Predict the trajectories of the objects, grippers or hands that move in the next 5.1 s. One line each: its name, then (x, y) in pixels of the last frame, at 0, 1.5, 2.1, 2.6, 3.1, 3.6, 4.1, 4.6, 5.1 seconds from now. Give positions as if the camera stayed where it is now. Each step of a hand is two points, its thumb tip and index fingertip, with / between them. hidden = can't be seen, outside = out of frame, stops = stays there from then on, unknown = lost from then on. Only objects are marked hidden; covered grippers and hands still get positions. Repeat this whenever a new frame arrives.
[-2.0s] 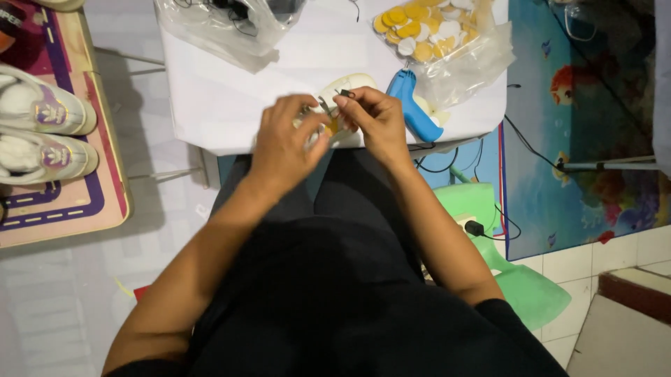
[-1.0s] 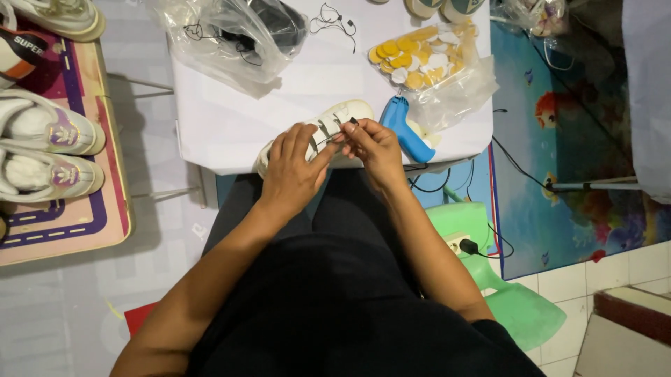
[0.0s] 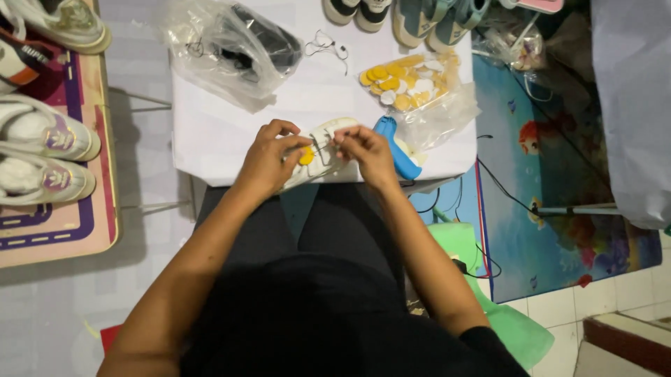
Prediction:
white velcro sneaker: (312, 153) (313, 138) stops
yellow round tag with black string: (306, 156) (309, 151) (312, 143) (313, 144) (314, 142) (318, 145) (317, 148) (314, 144) (304, 143)
left hand: (301, 155)/(307, 148) (303, 149)/(314, 146) (304, 143)/(313, 142) (302, 152)/(310, 140) (302, 148)/(310, 138) (299, 151)/(310, 125) (297, 153)/(308, 129) (297, 153)/(306, 126) (292, 151)/(302, 117)
right hand: (338, 137)/(339, 135) (343, 124)/(345, 118) (337, 102)/(340, 93) (333, 103)/(334, 89) (324, 121)/(318, 120) (327, 143)/(332, 116) (315, 162)/(318, 136) (321, 152)/(318, 146) (306, 155)/(304, 145)

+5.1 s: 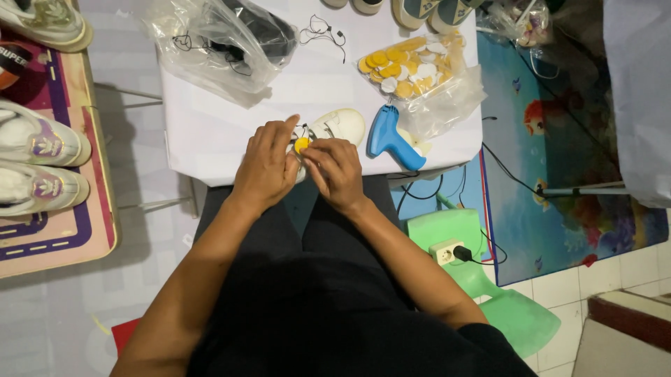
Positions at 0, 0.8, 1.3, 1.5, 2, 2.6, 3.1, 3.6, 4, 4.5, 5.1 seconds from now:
yellow round tag with black string: (302, 146) (302, 135) (299, 138) (299, 138) (300, 140) (298, 143) (299, 142) (304, 138) (306, 133) stops
left hand: (290, 155)/(298, 119) (293, 142)/(295, 125) (298, 146)/(296, 130) (298, 147)/(295, 132) (297, 151)/(295, 134) (296, 152)/(295, 137) (293, 150)/(295, 137) (294, 146)/(298, 133) stops
right hand: (304, 158)/(302, 148) (305, 168)/(321, 132) (303, 168)/(320, 128) (303, 169)/(319, 130) (315, 140)/(305, 136) (309, 141)/(306, 136) (318, 137)/(316, 133) (338, 136)/(338, 130) (339, 131)/(348, 106) (330, 139)/(330, 129) (349, 126)/(356, 101)

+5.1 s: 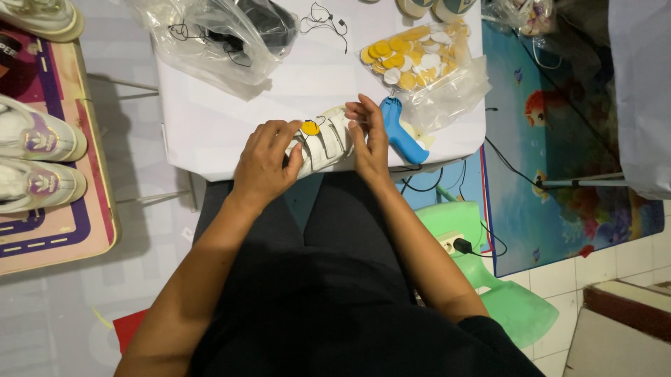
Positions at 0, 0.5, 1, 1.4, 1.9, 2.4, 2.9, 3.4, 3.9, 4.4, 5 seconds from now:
white velcro sneaker: (312, 143) (312, 145) (306, 124) (320, 134) (321, 135) (341, 116) outside outside stops
yellow round tag with black string: (309, 128) (310, 127) (295, 111) (312, 133) (313, 134) (357, 99) outside outside hidden hidden hidden
left hand: (298, 143)/(300, 123) (286, 186)/(278, 150) (301, 180)/(276, 161) (313, 203)/(310, 160) (307, 200)/(299, 151) (307, 202)/(303, 154) (303, 211)/(300, 164) (303, 210)/(302, 163) (304, 202)/(306, 158) (307, 187)/(306, 157) (197, 154)/(197, 144)
right hand: (352, 121)/(359, 95) (337, 139)/(354, 110) (333, 155)/(355, 123) (304, 197)/(336, 143) (305, 196)/(323, 144) (337, 173)/(362, 129) outside outside (347, 70)/(386, 24) (290, 159)/(294, 124) (293, 151)/(294, 132)

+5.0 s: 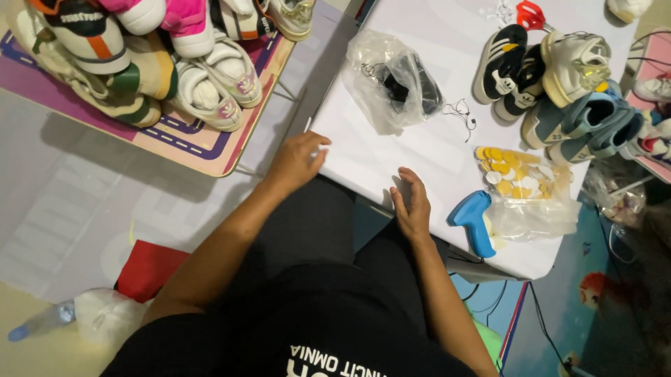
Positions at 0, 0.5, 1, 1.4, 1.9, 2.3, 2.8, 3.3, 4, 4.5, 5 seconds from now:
white velcro sneaker: (574, 66) (574, 66) (574, 66) (574, 66) (574, 66) (574, 66) (574, 66) (574, 66) (566, 79) (572, 80) (570, 87)
left hand: (322, 152)/(329, 146) (338, 158)/(330, 162) (318, 145)/(314, 147) (282, 110)/(281, 106) (177, 83)/(175, 72) (226, 103)/(227, 93) (307, 138)/(302, 117) (344, 162)/(338, 133) (341, 159)/(339, 132) (343, 160)/(339, 137) (344, 165)/(341, 141)
right hand: (391, 189)/(400, 176) (391, 186)/(399, 173) (392, 187)/(400, 174) (396, 194)/(402, 180) (396, 199)/(403, 184) (394, 198)/(401, 184) (394, 197)/(401, 186) (390, 192)/(394, 184) (536, 112)/(578, 90) (526, 140)/(553, 137) (554, 111)/(601, 97)

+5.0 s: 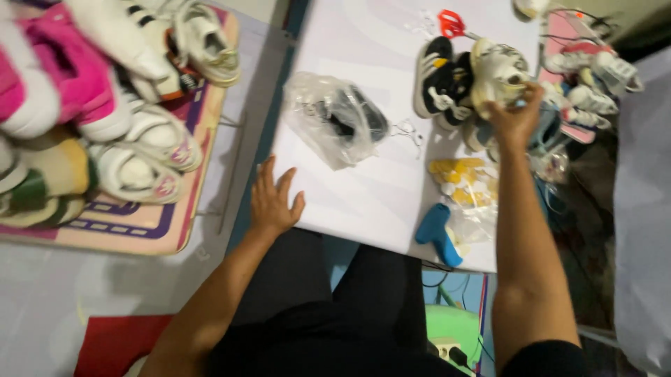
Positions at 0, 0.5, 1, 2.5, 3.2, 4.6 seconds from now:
white velcro sneaker: (206, 42) (206, 42) (206, 42) (206, 42) (206, 42) (186, 18)
left hand: (302, 192)/(294, 169) (301, 193)/(291, 168) (300, 192)/(293, 170) (297, 191)/(289, 168) (275, 161)/(262, 127) (197, 42)/(188, 31)
right hand: (489, 99)/(527, 81) (455, 121)/(509, 98) (337, 221)/(349, 199) (336, 219)/(345, 204) (337, 218)/(345, 203) (341, 220)/(344, 211)

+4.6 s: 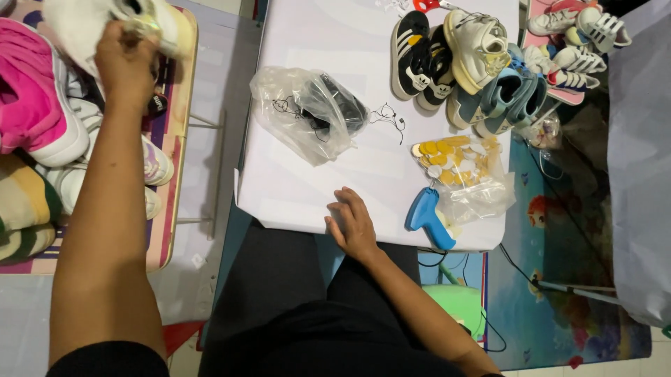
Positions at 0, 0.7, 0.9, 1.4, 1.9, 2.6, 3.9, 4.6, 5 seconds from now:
white velcro sneaker: (131, 16) (77, 7) (76, 4) (321, 84) (372, 198) (363, 199) (349, 202) stops
left hand: (153, 40)/(141, 29) (86, 5)/outside (85, 2)/outside (265, 165)/(262, 141) (334, 250)/(340, 231) (347, 225)/(350, 187) (353, 225)/(335, 177) stops
right hand: (328, 218)/(331, 208) (329, 218)/(332, 208) (330, 218)/(333, 208) (340, 217)/(348, 197) (371, 231)/(379, 207) (351, 231)/(370, 204) (361, 226)/(370, 184) (333, 201)/(343, 176) (358, 186)/(356, 177)

